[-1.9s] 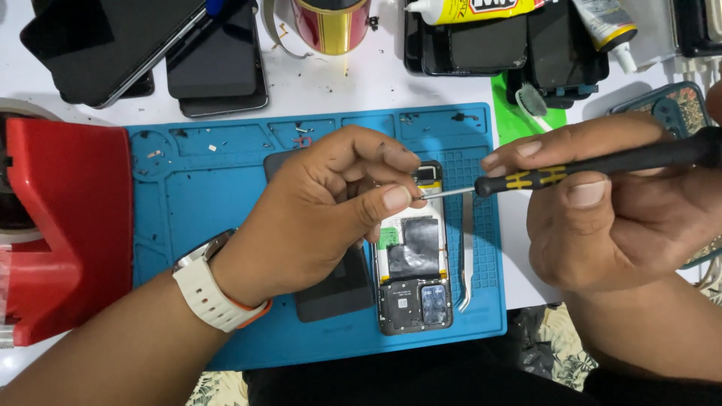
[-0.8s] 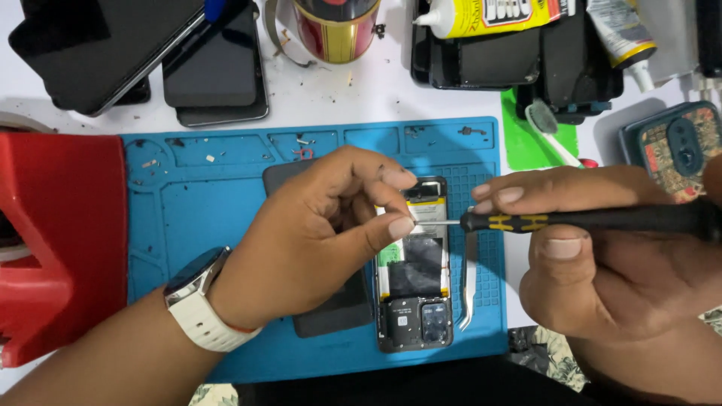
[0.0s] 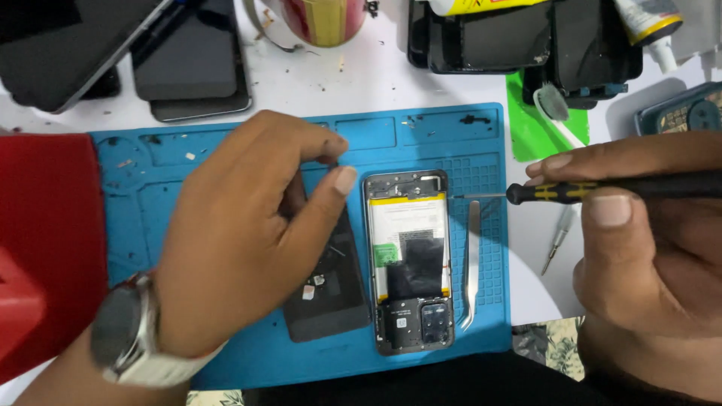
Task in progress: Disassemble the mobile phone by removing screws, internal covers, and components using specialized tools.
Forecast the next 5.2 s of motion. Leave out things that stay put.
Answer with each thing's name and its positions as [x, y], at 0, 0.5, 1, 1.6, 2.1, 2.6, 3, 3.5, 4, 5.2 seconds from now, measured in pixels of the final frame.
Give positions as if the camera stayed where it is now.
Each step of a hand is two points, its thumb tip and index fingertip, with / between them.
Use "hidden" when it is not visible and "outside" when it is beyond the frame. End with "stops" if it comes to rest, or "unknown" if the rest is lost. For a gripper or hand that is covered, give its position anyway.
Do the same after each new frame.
black and yellow screwdriver: [615, 189] [581, 191] [570, 191] [543, 204] [539, 201] [539, 197] [538, 203] [545, 195] [539, 203] [535, 206]
black SIM tray: [332, 255] [332, 255] [332, 255] hidden hidden hidden [323, 274] [325, 279] [330, 275] hidden
left hand: [341, 174]/[338, 155] [280, 179]/[266, 196] [278, 190]/[271, 204] [291, 278]/[289, 280] [270, 291]/[315, 285] [291, 296]/[320, 290] [248, 272]/[286, 278] [248, 289]/[270, 304] [253, 292]/[272, 307] [266, 283]/[281, 298]
right hand: [602, 187]/[561, 156] [567, 192]/[543, 161] [551, 193]/[525, 173] [525, 212]/[510, 184] [518, 204]/[517, 176] [507, 203]/[509, 175] [510, 204]/[507, 179] [502, 200]/[514, 174] [502, 209]/[531, 182] [510, 224]/[582, 202]

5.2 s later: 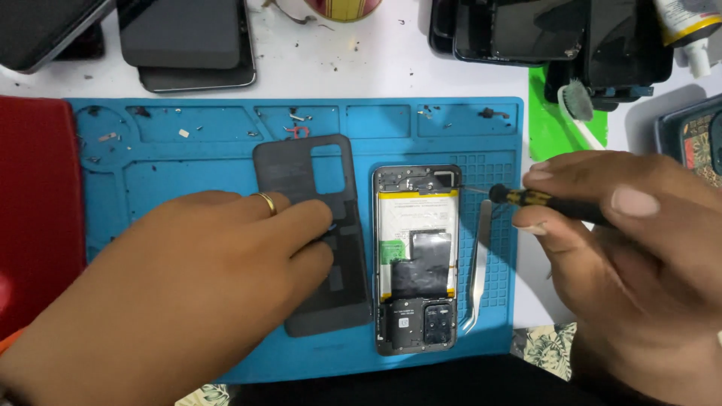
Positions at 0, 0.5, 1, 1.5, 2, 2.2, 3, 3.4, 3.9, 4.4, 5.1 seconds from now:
black and yellow screwdriver: [570, 208] [569, 212] [589, 200] [587, 199] [666, 162] [591, 156] [545, 177] [537, 184] [522, 144] stops
black SIM tray: hidden hidden hidden hidden hidden hidden hidden [358, 214] [446, 255] [501, 185] [475, 188]
small SIM card: hidden hidden hidden hidden hidden hidden hidden hidden hidden [435, 202] [434, 179]
left hand: [261, 279]/[277, 294] [270, 289]/[286, 310] [279, 292]/[286, 316] [275, 283]/[290, 304] [266, 279]/[286, 302] [263, 279]/[280, 303] [262, 283]/[280, 282] [279, 266]/[313, 273] [429, 272]/[435, 241] [429, 196]/[444, 162] [426, 167]/[450, 171]
right hand: [530, 225]/[624, 205] [510, 224]/[541, 177] [556, 234]/[680, 147] [560, 201]/[671, 147] [633, 149]/[623, 152] [568, 159]/[684, 49] [529, 189]/[562, 80] [531, 189]/[552, 86] [487, 264]/[475, 174] [512, 177]/[526, 160] [481, 220]/[502, 212]

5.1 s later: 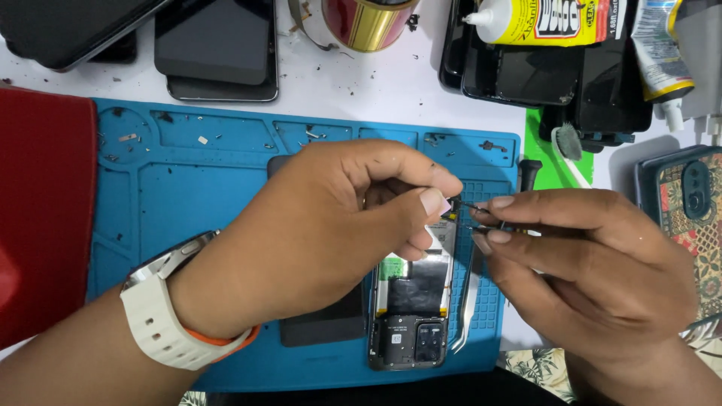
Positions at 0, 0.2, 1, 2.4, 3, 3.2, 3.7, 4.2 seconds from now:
black SIM tray: [478, 217] [479, 217] [471, 232] [510, 287] [494, 301] [478, 279] [503, 184] [468, 208]
small SIM card: [444, 206] [444, 205] [443, 227] [504, 284] [490, 302] hidden hidden hidden
white and green toothbrush: [576, 171] [576, 171] [576, 171] [576, 171] [576, 171] [576, 171] [576, 171] [592, 194]
left hand: [439, 195]/[458, 199] [433, 196]/[464, 187] [436, 222]/[459, 187] [477, 318]/[486, 309] [502, 324]/[473, 320] [465, 272]/[450, 288] [439, 221]/[447, 227] [442, 216]/[452, 210]
right hand: [482, 246]/[502, 241] [484, 245]/[507, 235] [476, 258]/[498, 245] [519, 323]/[517, 292] [493, 324]/[507, 274] [495, 321]/[477, 285] [488, 191]/[505, 203] [601, 205]/[607, 180]

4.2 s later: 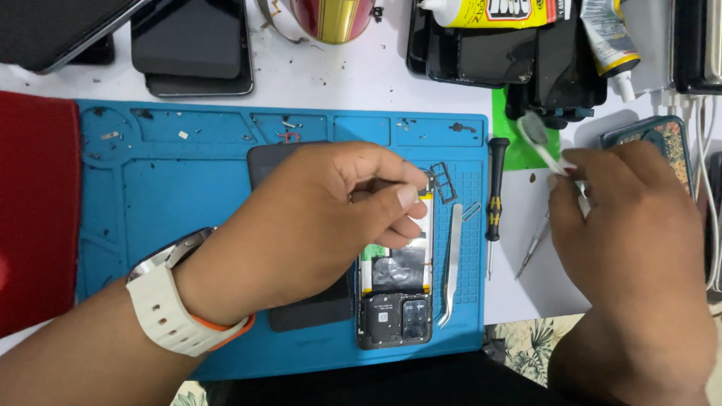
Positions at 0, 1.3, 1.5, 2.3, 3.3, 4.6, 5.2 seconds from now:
small SIM card: hidden [400, 185] [402, 198] [423, 207] [441, 249] stops
white and green toothbrush: [555, 165] [450, 202] [458, 212] [469, 180] [496, 223] [495, 229] [497, 223]
left hand: [410, 188]/[424, 186] [398, 197]/[395, 152] [402, 204]/[401, 162] [416, 212]/[415, 170] [431, 258]/[427, 160] [428, 262]/[435, 174] [427, 255]/[434, 169]
right hand: [569, 178]/[572, 154] [477, 214]/[449, 189] [480, 220]/[452, 192] [497, 193]/[465, 165] [447, 261]/[450, 241] [447, 267]/[449, 246] [450, 260]/[452, 235]

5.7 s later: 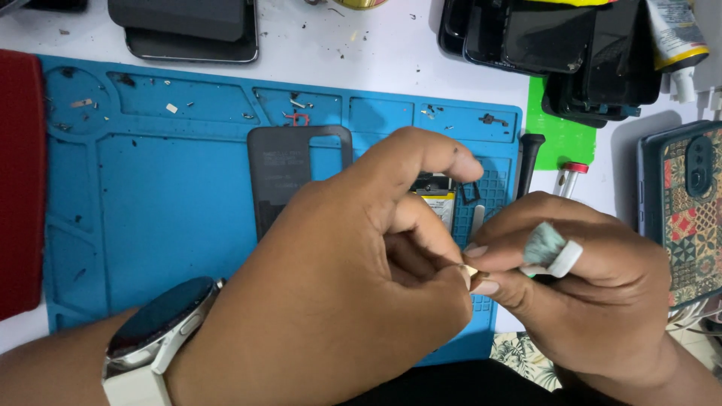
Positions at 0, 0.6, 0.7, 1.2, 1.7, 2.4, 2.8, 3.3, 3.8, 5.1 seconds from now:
black SIM tray: [469, 191] [469, 191] [469, 191] [469, 191] [469, 191] [469, 191] [469, 191] [483, 184] [511, 185] [492, 219]
small SIM card: [470, 271] [467, 262] [467, 262] [463, 257] [454, 199] [445, 192] [440, 188] [437, 173] hidden [463, 208]
white and green toothbrush: [557, 263] [561, 259] [560, 262] [550, 253] [635, 252] [493, 220] [584, 133] [555, 144] stops
left hand: [460, 283]/[486, 182] [449, 268]/[508, 158] [451, 266]/[505, 158] [446, 266]/[503, 156] [440, 207]/[431, 94] [426, 222]/[433, 132] [417, 191]/[446, 158] [443, 180]/[453, 155] [442, 170]/[454, 173] [456, 213]/[471, 166]
right hand: [474, 283]/[475, 257] [472, 271]/[482, 248] [470, 269]/[481, 254] [468, 265]/[477, 245] [568, 249]/[556, 163] [486, 230]/[481, 166] [577, 146]/[609, 89] [471, 196]/[488, 176] [507, 178]/[524, 177] [485, 228]/[505, 228]

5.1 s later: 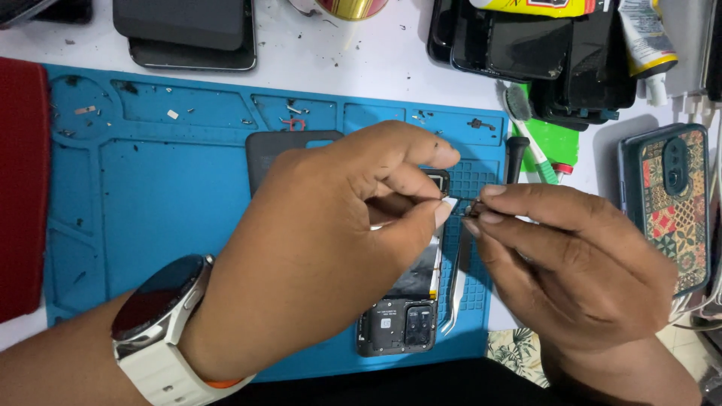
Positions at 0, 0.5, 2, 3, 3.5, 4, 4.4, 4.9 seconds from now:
smartphone with back cover removed: [411, 280] [411, 280] [440, 270] [349, 202] [347, 152] [393, 162] [395, 168] [354, 195]
black SIM tray: [466, 209] [453, 227] [594, 211] [528, 285] [512, 262] [517, 256] [501, 263] [445, 265]
small SIM card: [447, 205] [447, 218] [557, 186] [490, 252] [487, 239] [481, 243] [471, 250] hidden
left hand: [440, 210]/[453, 166] [430, 227]/[461, 147] [440, 218]/[442, 160] [276, 25]/[317, 41] [287, 16]/outside [329, 34]/[398, 11] [336, 45]/[401, 16] [338, 57]/[404, 34]
right hand: [470, 226]/[488, 225] [457, 227]/[468, 201] [570, 181]/[583, 181] [497, 247]/[495, 243] [496, 232]/[489, 231] [486, 244]/[480, 233] [473, 251]/[468, 240] [452, 258]/[456, 251]

